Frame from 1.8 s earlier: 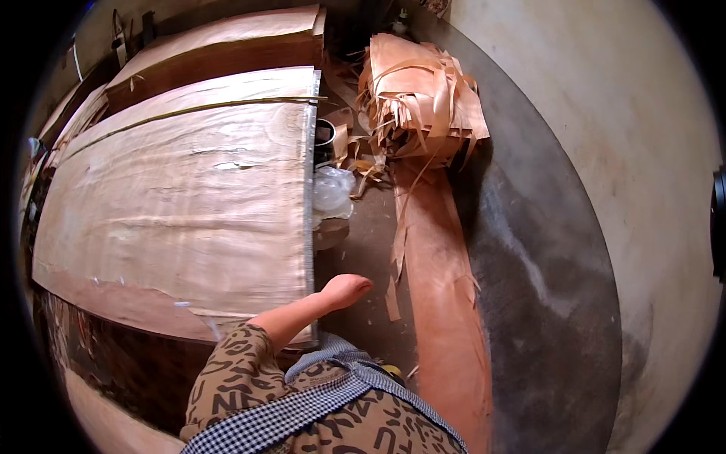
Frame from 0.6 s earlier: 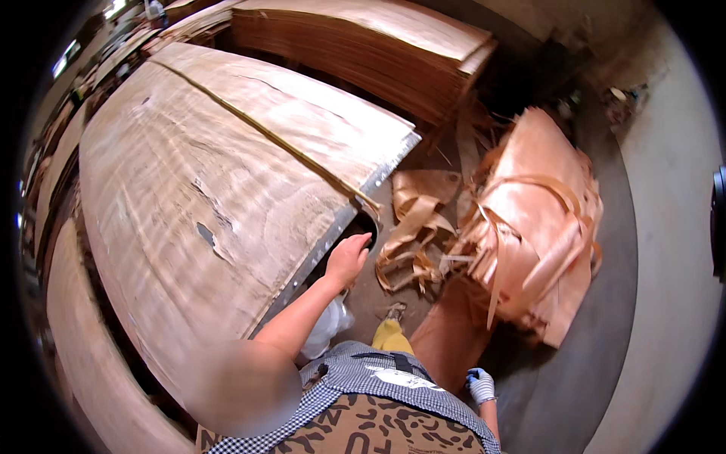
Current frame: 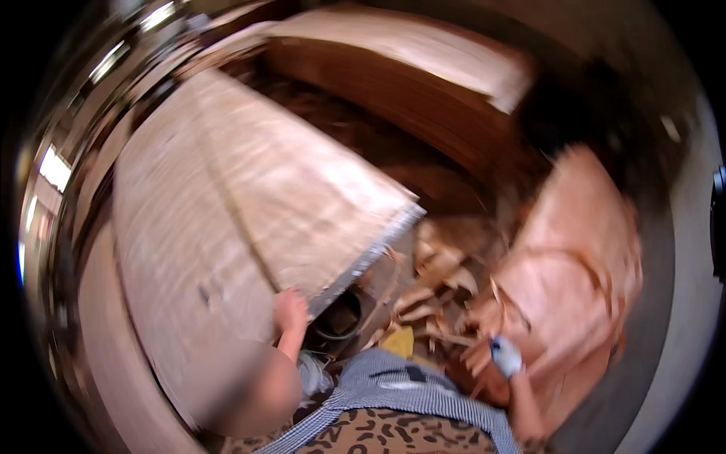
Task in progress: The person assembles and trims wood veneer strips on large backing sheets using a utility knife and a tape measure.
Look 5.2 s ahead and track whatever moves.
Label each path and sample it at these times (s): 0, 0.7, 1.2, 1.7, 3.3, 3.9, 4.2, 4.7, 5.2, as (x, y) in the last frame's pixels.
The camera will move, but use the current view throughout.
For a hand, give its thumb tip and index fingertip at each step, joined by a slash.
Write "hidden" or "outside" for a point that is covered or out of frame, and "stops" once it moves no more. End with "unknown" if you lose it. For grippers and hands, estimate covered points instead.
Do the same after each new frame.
black utility knife: (496, 344) (565, 367) hidden hidden hidden (620, 254) hidden hidden hidden
tapered orange veneer strip: hidden hidden hidden hidden (606, 301) (622, 257) (556, 199) (395, 137) (371, 126)
left hand: (302, 300)/(297, 291) (401, 264)/(415, 251) (402, 244)/(416, 233) (401, 202)/(409, 195) (513, 181)/(515, 186) (548, 180)/(548, 186) (571, 237)/(552, 245) (365, 95)/(353, 92) (362, 112)/(343, 107)
right hand: (492, 344)/(492, 346) (565, 366)/(565, 365) (583, 359)/(590, 353) (651, 331)/(658, 326) (607, 313)/(608, 319) (613, 252)/(625, 259) (512, 151)/(527, 163) (386, 106)/(381, 107) (359, 91)/(343, 90)

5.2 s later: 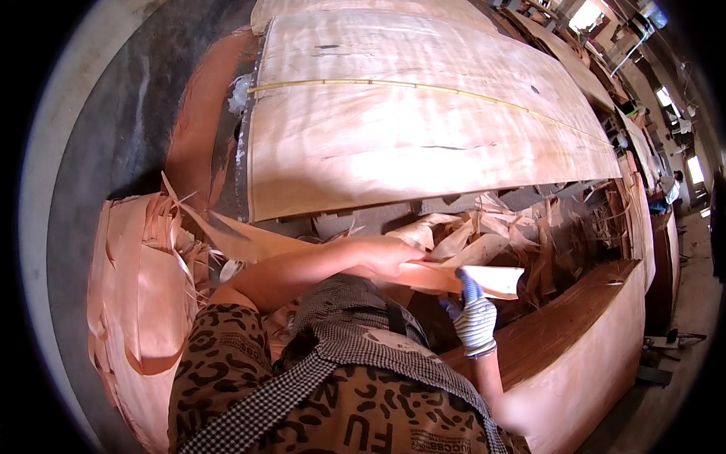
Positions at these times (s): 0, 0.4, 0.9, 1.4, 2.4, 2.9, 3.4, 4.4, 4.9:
black utility knife: hidden (468, 238) (509, 186) (485, 147) (394, 156) (442, 177) (493, 142) (409, 158) (506, 166)
tapered orange veneer strip: (369, 263) (388, 264) (428, 234) (393, 208) (429, 187) (425, 186) (419, 194) (410, 205) (419, 198)
left hand: (400, 271)/(433, 256) (399, 246)/(416, 229) (395, 184)/(392, 181) (477, 187)/(469, 165) (388, 158)/(377, 144) (443, 160)/(434, 145) (440, 167)/(430, 151) (442, 167)/(433, 157) (435, 166)/(427, 153)
right hand: (447, 301)/(461, 273) (465, 239)/(467, 234) (508, 189)/(506, 186) (484, 146)/(484, 144) (406, 160)/(405, 158) (454, 176)/(450, 175) (498, 143)/(499, 140) (419, 152)/(416, 155) (514, 168)/(514, 167)

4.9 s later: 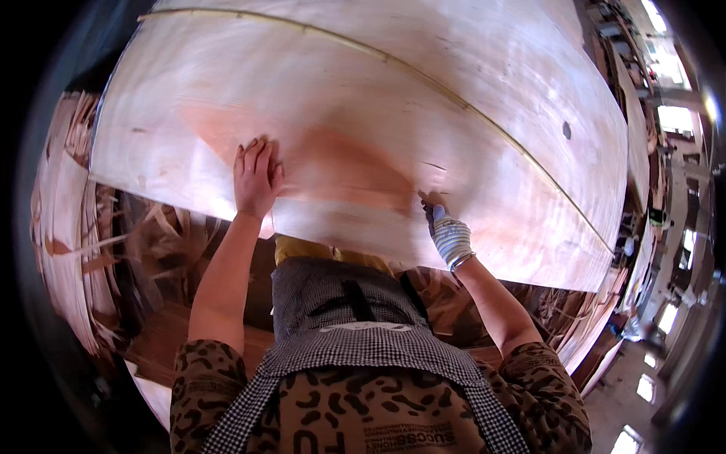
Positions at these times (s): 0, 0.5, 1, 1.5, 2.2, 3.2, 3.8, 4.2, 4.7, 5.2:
black utility knife: (427, 205) (406, 253) (373, 163) (456, 175) (693, 232) (595, 264) (426, 209) (412, 197) (422, 214) (422, 221)
white paper tape strip: hidden hidden hidden hidden (687, 214) (586, 251) (409, 203) (399, 203) (404, 202) (400, 213)
narrow veneer offcut: hidden (313, 173) (268, 212) (226, 252) hidden hidden hidden hidden hidden hidden
left hand: (277, 166)/(270, 144) (280, 165)/(275, 143) (225, 278)/(200, 261) (232, 300)/(230, 306) (617, 187)/(630, 172) (705, 239)/(687, 237) (364, 185)/(370, 174) (384, 200)/(410, 185) (397, 187)/(394, 189) (398, 191)/(396, 185)
right hand: (435, 217)/(439, 214) (407, 268)/(406, 257) (384, 176)/(381, 164) (448, 180)/(448, 170) (706, 219)/(705, 211) (584, 254)/(588, 248) (408, 212)/(408, 211) (397, 200)/(398, 201) (405, 213)/(404, 214) (403, 226)/(400, 230)

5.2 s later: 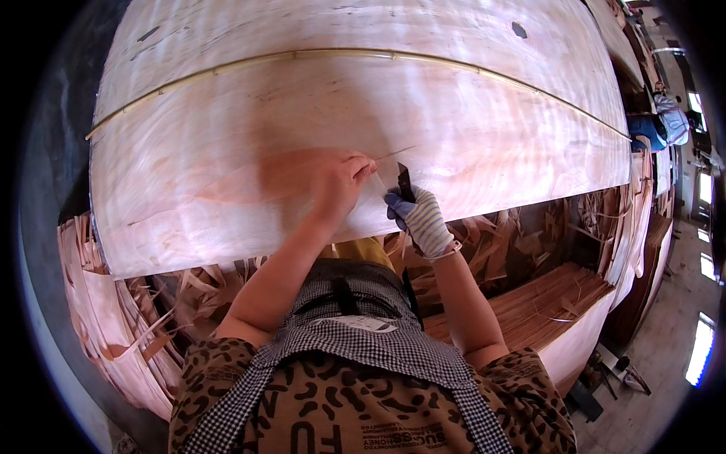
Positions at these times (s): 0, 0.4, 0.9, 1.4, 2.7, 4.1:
black utility knife: (405, 183) (396, 160) (422, 154) (227, 176) (403, 208) (501, 160)
long thin bamboo stick: (391, 53) (391, 53) (391, 53) (391, 53) (391, 53) (387, 117)
large pale veneer sheet: (380, 51) (380, 51) (380, 51) (380, 51) (372, 42) (382, 29)
white paper tape strip: (380, 185) (377, 161) (409, 161) (217, 190) hidden hidden
left hand: (368, 166)/(365, 160) (361, 169)/(365, 147) (371, 175)/(378, 150) (208, 223)/(195, 204) (322, 179)/(323, 154) (403, 155)/(386, 129)
right hand: (389, 196)/(388, 201) (383, 170)/(385, 173) (415, 168)/(413, 162) (223, 191)/(231, 192) (392, 212)/(399, 213) (496, 162)/(499, 156)

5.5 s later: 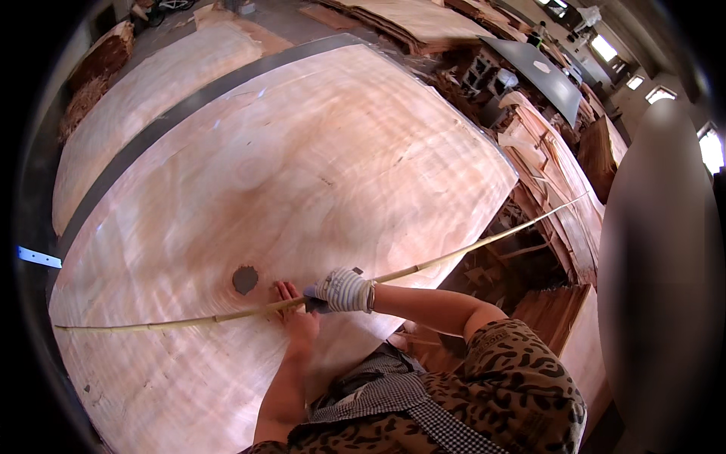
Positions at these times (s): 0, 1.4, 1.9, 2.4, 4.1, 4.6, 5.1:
black utility knife: (314, 304) (179, 367) (179, 333) (128, 426) hidden hidden hidden
long thin bamboo stick: (312, 299) (227, 149) stops
large pale veneer sheet: (267, 238) (103, 365) stops
left hand: (315, 308)/(290, 285) (246, 384)/(221, 382) outside outside unknown
right hand: (320, 306)/(315, 296) (181, 369)/(180, 363) (181, 340)/(179, 333) (129, 428)/(126, 424) unknown

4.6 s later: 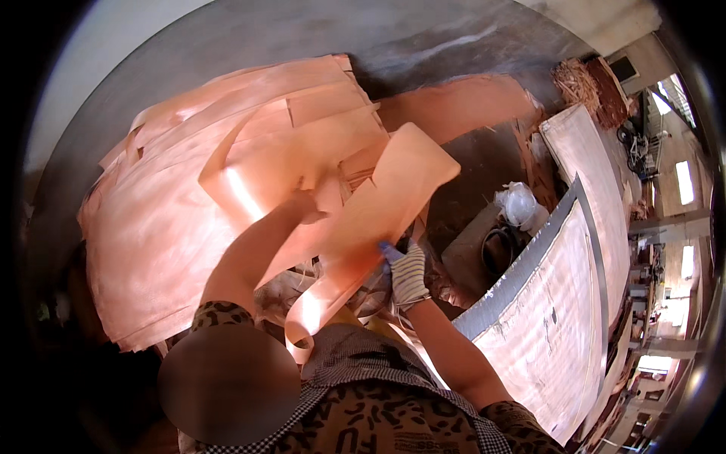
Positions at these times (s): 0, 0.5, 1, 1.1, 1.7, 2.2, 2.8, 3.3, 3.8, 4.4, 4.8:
black utility knife: (404, 243) (485, 271) (542, 386) (531, 408) outside outside outside outside outside outside outside
long wide orange veneer strip: (380, 210) (466, 234) (547, 352) (544, 373) outside outside outside outside outside outside (543, 449)
left hand: (327, 217)/(312, 209) (307, 212)/(312, 208) (524, 291)/(525, 291) (579, 320)/(572, 320) outside (584, 435)/(577, 438) (546, 437)/(547, 435) (539, 436)/(541, 433) (557, 431)/(558, 427) (551, 439)/(551, 438) (541, 439)/(541, 437)
right hand: (382, 243)/(388, 240) (472, 264)/(475, 256) (533, 386)/(537, 374) (523, 410)/(525, 400) outside outside outside outside outside outside outside

